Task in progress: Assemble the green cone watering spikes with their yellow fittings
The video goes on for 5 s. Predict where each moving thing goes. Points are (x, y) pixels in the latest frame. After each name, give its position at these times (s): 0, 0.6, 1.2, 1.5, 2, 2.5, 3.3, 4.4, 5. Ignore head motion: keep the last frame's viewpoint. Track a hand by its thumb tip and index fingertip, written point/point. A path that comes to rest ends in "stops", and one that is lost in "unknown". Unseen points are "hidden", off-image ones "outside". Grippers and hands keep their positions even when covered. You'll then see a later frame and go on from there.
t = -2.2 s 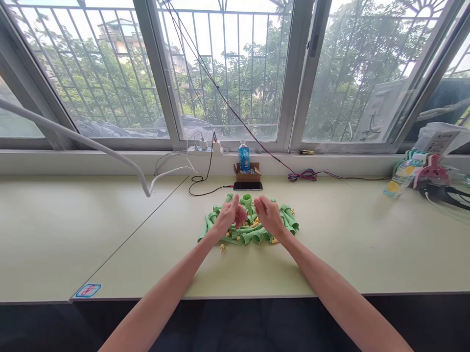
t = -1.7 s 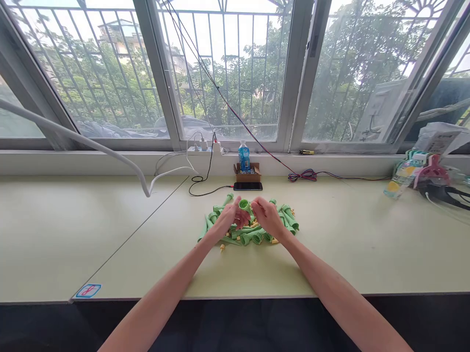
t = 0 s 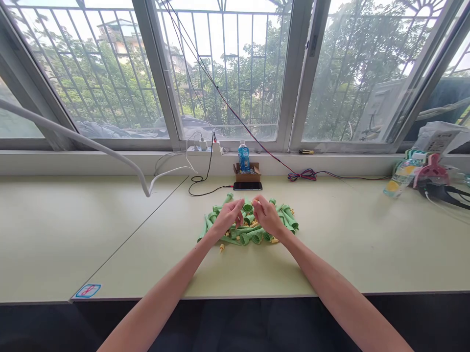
left hand: (246, 201)/(245, 212) (251, 207)/(251, 209) (252, 207)/(251, 203) (243, 197)/(243, 212) (243, 198)/(244, 225) (244, 199)/(247, 222) (254, 208)/(247, 215) (244, 196)/(250, 220) (246, 200)/(250, 221)
right hand: (254, 201)/(254, 208) (254, 200)/(260, 212) (255, 200)/(261, 211) (258, 197)/(264, 209) (253, 204)/(257, 213) stops

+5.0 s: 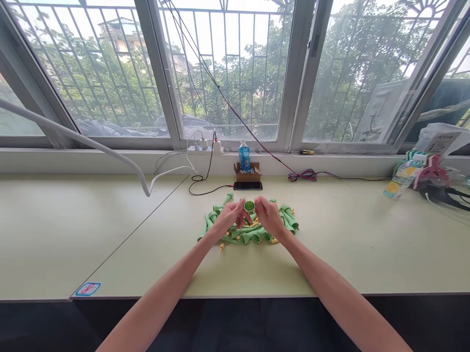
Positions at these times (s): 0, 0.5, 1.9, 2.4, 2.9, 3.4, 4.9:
left hand: (246, 200)/(250, 220) (250, 204)/(253, 210) (243, 198)/(246, 224) (244, 200)/(249, 222) (247, 202)/(251, 218) (251, 205)/(249, 215) (255, 212)/(249, 210)

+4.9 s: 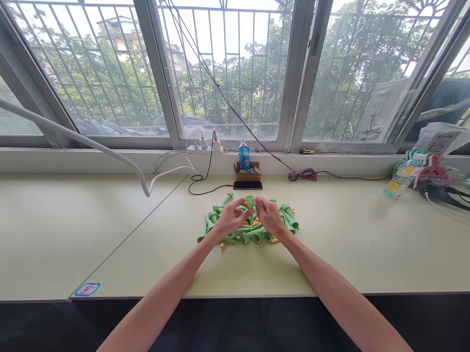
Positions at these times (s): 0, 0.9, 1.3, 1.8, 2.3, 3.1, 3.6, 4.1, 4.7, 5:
left hand: (255, 212)/(249, 210) (243, 197)/(251, 222) (243, 198)/(250, 219) (243, 197)/(250, 216) (245, 199)/(245, 211) (252, 207)/(252, 203) (251, 207)/(251, 200) (244, 197)/(248, 222) (247, 200)/(252, 217) (249, 202)/(250, 219)

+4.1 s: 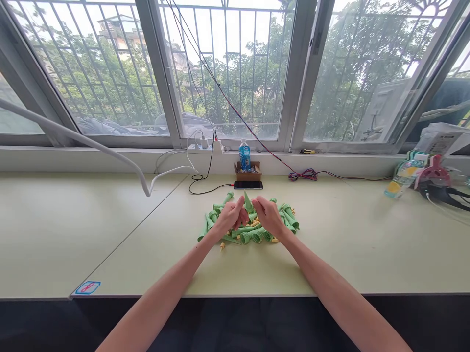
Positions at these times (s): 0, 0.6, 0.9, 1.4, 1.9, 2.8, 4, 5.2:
left hand: (244, 196)/(248, 221) (247, 199)/(252, 217) (249, 202)/(250, 218) (254, 208)/(249, 218) (255, 212)/(248, 216) (254, 212)/(250, 210) (244, 197)/(252, 216) (254, 208)/(251, 209)

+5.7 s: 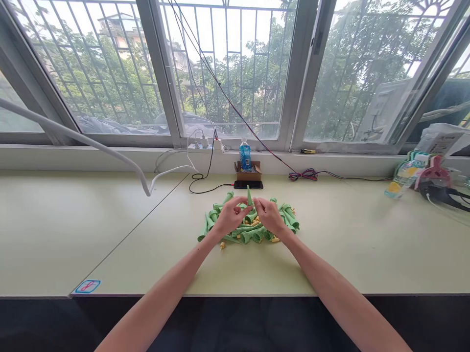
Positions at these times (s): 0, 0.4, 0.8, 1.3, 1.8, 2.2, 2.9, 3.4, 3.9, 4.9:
green cone watering spike: (250, 198) (253, 199) (250, 203) (251, 206) (253, 207) (252, 207) (252, 206) (252, 206) (255, 199) (249, 202)
left hand: (253, 207)/(253, 203) (246, 198)/(246, 219) (248, 200)/(250, 225) (249, 201)/(252, 220) (252, 204)/(252, 218) (253, 206)/(250, 217) (255, 211)/(247, 216) (255, 212)/(250, 212) (253, 205)/(249, 213) (245, 197)/(255, 217)

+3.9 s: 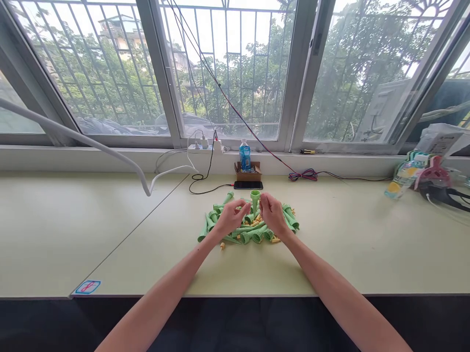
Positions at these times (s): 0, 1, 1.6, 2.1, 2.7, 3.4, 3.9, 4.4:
left hand: (253, 205)/(249, 214) (245, 197)/(255, 218) (246, 199)/(250, 215) (251, 205)/(254, 202) (253, 210)/(254, 201) (252, 206)/(251, 196) (246, 199)/(251, 220) (249, 201)/(250, 221)

